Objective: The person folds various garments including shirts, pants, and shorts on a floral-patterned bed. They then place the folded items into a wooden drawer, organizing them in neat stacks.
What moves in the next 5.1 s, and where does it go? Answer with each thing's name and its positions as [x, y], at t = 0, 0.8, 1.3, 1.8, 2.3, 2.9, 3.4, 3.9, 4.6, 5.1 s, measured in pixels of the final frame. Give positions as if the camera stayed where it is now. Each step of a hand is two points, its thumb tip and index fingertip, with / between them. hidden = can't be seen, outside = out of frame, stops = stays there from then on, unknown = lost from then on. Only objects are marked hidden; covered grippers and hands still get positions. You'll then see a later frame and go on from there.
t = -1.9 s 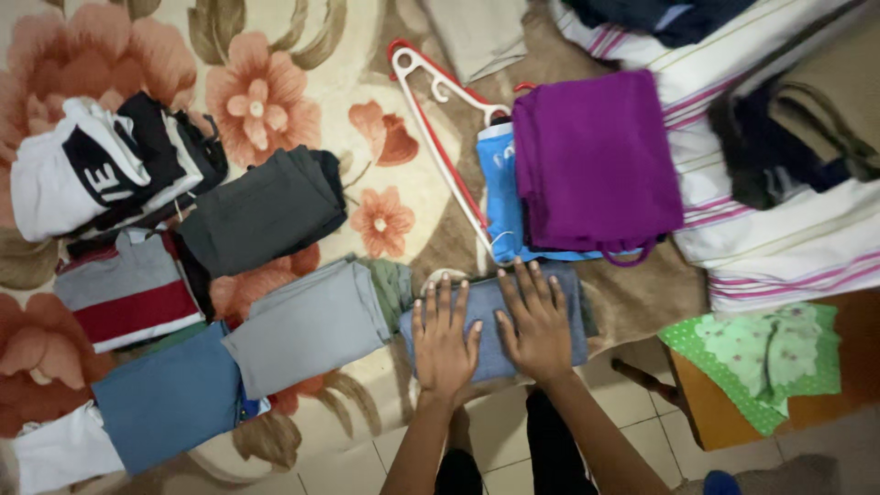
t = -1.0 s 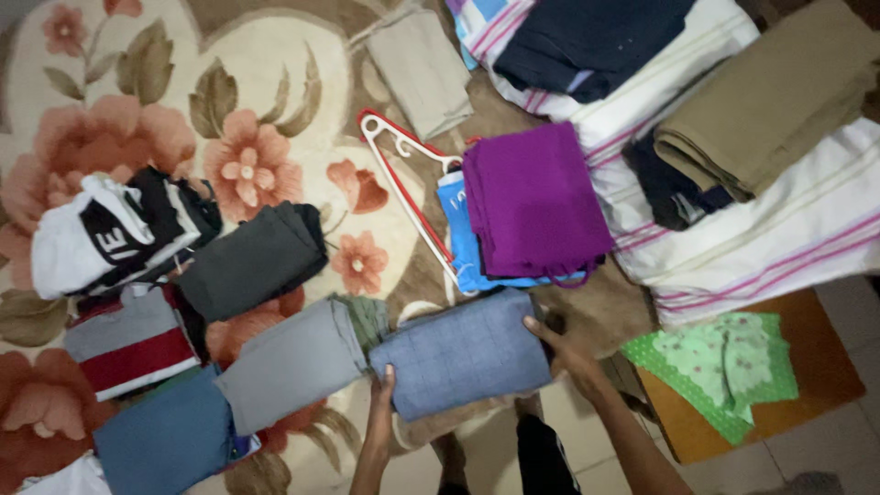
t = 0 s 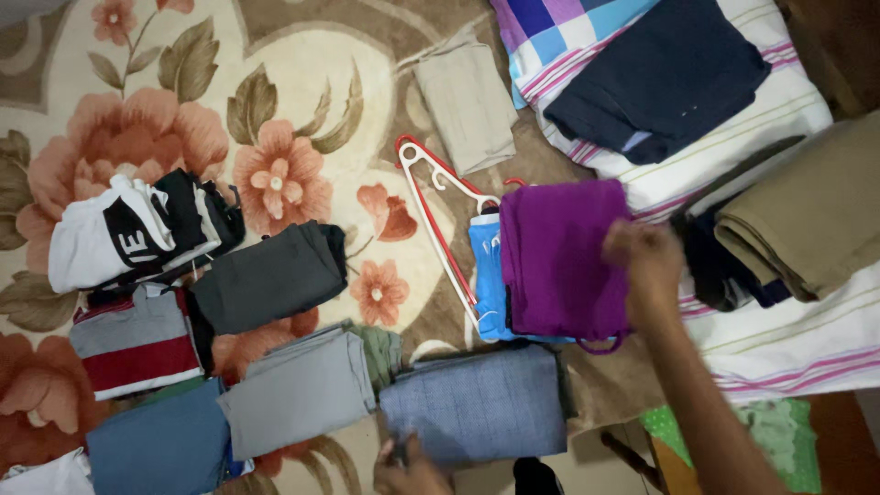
folded navy trousers with light blue lining: [660, 76] [674, 61] [573, 227] [599, 470] outside outside outside outside outside outside
left hand: [410, 429]/[388, 442] [490, 243]/[504, 243] [483, 192]/[457, 179] [573, 399]/[488, 305] outside outside outside outside outside outside
right hand: [623, 233]/[621, 247] [665, 91]/[663, 68] [665, 299]/[650, 277] outside/[666, 485] outside outside outside outside outside outside

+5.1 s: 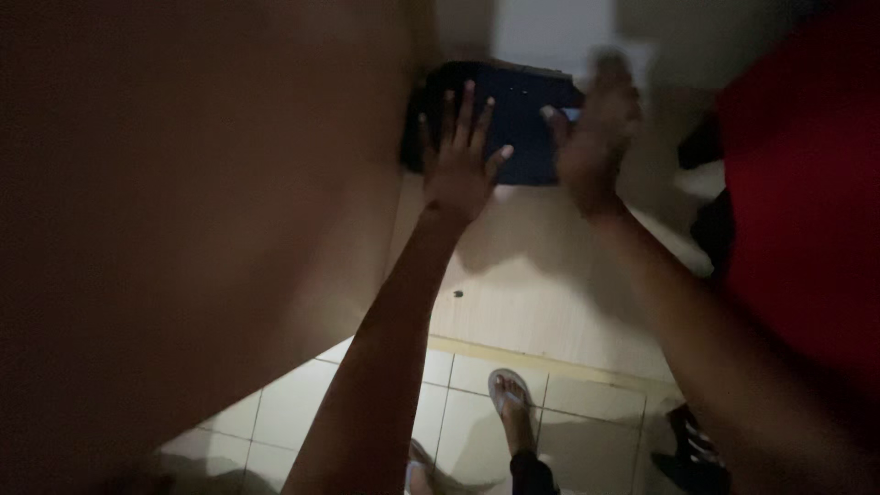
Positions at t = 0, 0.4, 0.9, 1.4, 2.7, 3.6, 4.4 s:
folded navy trousers with light blue lining: [498, 124] [497, 117] [518, 121] [543, 148] stops
left hand: [515, 148]/[491, 90] [520, 148]/[486, 81] [529, 143]/[492, 106] [516, 286]/[486, 247] outside outside outside
right hand: [548, 104]/[600, 61] [511, 136]/[512, 82] [528, 139]/[528, 101] [499, 178]/[505, 136] outside outside outside

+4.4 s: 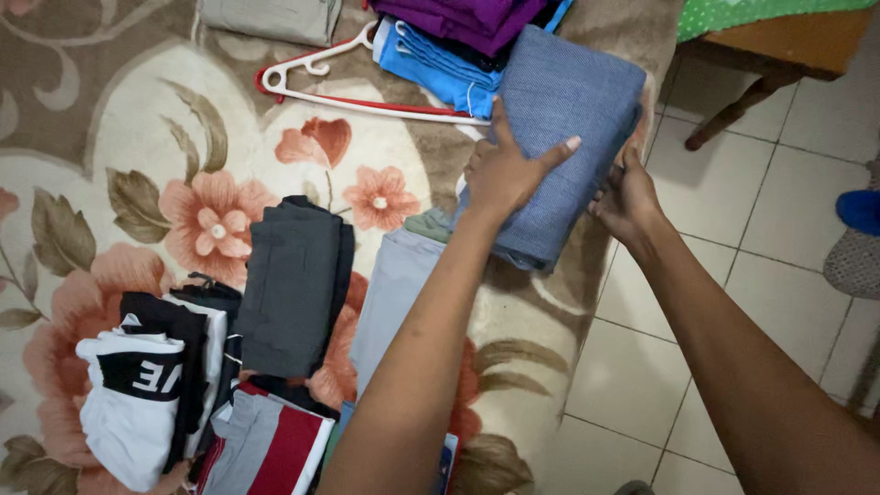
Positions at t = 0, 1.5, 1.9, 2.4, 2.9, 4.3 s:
stack of folded trousers with blue checked pair on top: [561, 142] outside outside outside outside outside
left hand: [575, 148]/[488, 96] outside outside outside outside outside
right hand: [638, 141]/[598, 150] outside outside outside outside outside

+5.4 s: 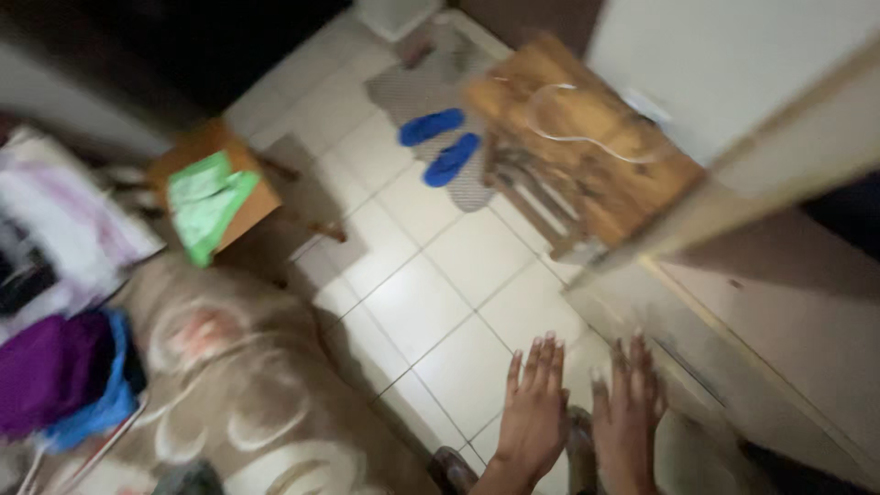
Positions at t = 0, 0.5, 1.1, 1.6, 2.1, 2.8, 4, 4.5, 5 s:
left hand: [566, 389]/[556, 342] outside/[249, 467] outside outside outside outside outside outside outside
right hand: [596, 377]/[618, 338] [305, 458]/[303, 409] outside outside outside outside/[179, 477] outside outside outside

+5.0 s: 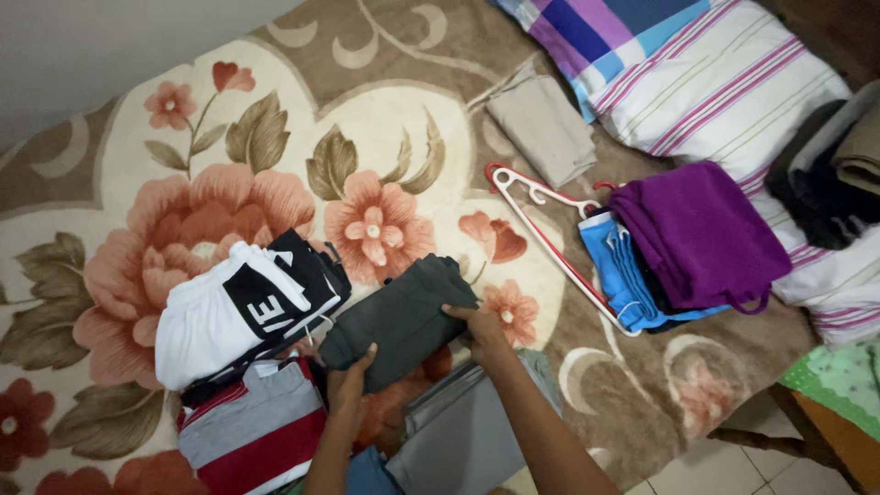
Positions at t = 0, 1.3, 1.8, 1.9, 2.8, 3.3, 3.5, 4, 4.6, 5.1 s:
folded beige drawstring shorts: [540, 127] [540, 127] [540, 127] [549, 96] [598, 134] [652, 364] [637, 348] stops
folded khaki trousers: [861, 144] [861, 144] [861, 144] [861, 144] [861, 144] [861, 144] [861, 144] [861, 144] [861, 144] outside
left hand: [376, 346]/[362, 337] [568, 243]/[527, 210] [571, 183]/[528, 164] [569, 186]/[527, 165] [474, 184]/[502, 188] [615, 381]/[596, 362] [609, 374]/[587, 378] [650, 358]/[635, 322] [731, 305]/[697, 271] [864, 121]/[810, 124]
right hand: [449, 308]/[456, 306] [588, 222]/[590, 227] [566, 139]/[568, 144] [571, 132]/[566, 139] [651, 162]/[641, 144] [713, 351]/[702, 322] [686, 326]/[690, 298] [653, 345]/[647, 309] [791, 290]/[827, 259] outside

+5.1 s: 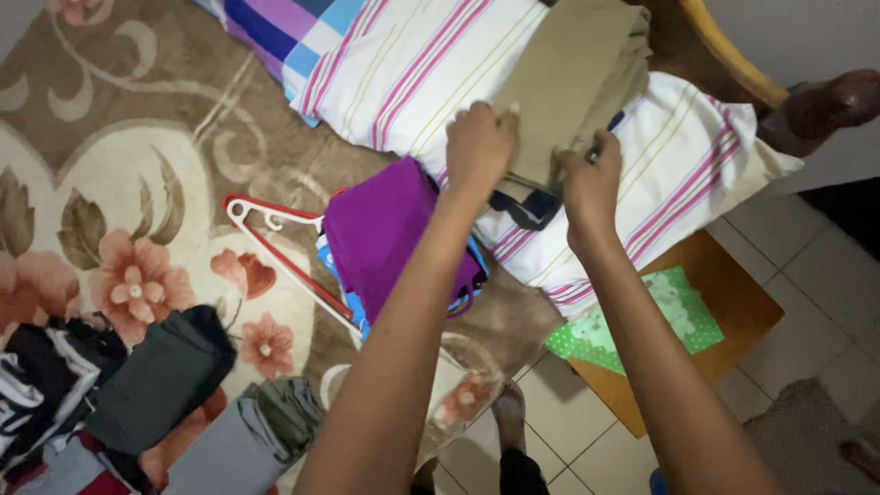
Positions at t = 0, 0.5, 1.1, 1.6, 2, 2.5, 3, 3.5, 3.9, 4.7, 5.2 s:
folded khaki trousers: [571, 85] [572, 99] [478, 336] [390, 433] [341, 383] [329, 386] stops
left hand: [521, 107]/[489, 114] [560, 114]/[558, 122] [506, 402]/[493, 344] [315, 459]/[334, 425] [319, 409]/[308, 391] [320, 418]/[276, 424] [341, 371]/[311, 341] [340, 372]/[314, 338] [336, 374]/[314, 339] [390, 312]/[371, 284] [464, 126]/[440, 115]
right hand: [562, 149]/[594, 128] [614, 135]/[641, 118] [561, 374]/[563, 333] [458, 400]/[459, 364] [391, 331]/[399, 302] [375, 351]/[382, 307] [347, 362]/[328, 328] [352, 359]/[333, 325] [348, 360]/[329, 326] [466, 284]/[481, 259] [508, 184]/[536, 150]

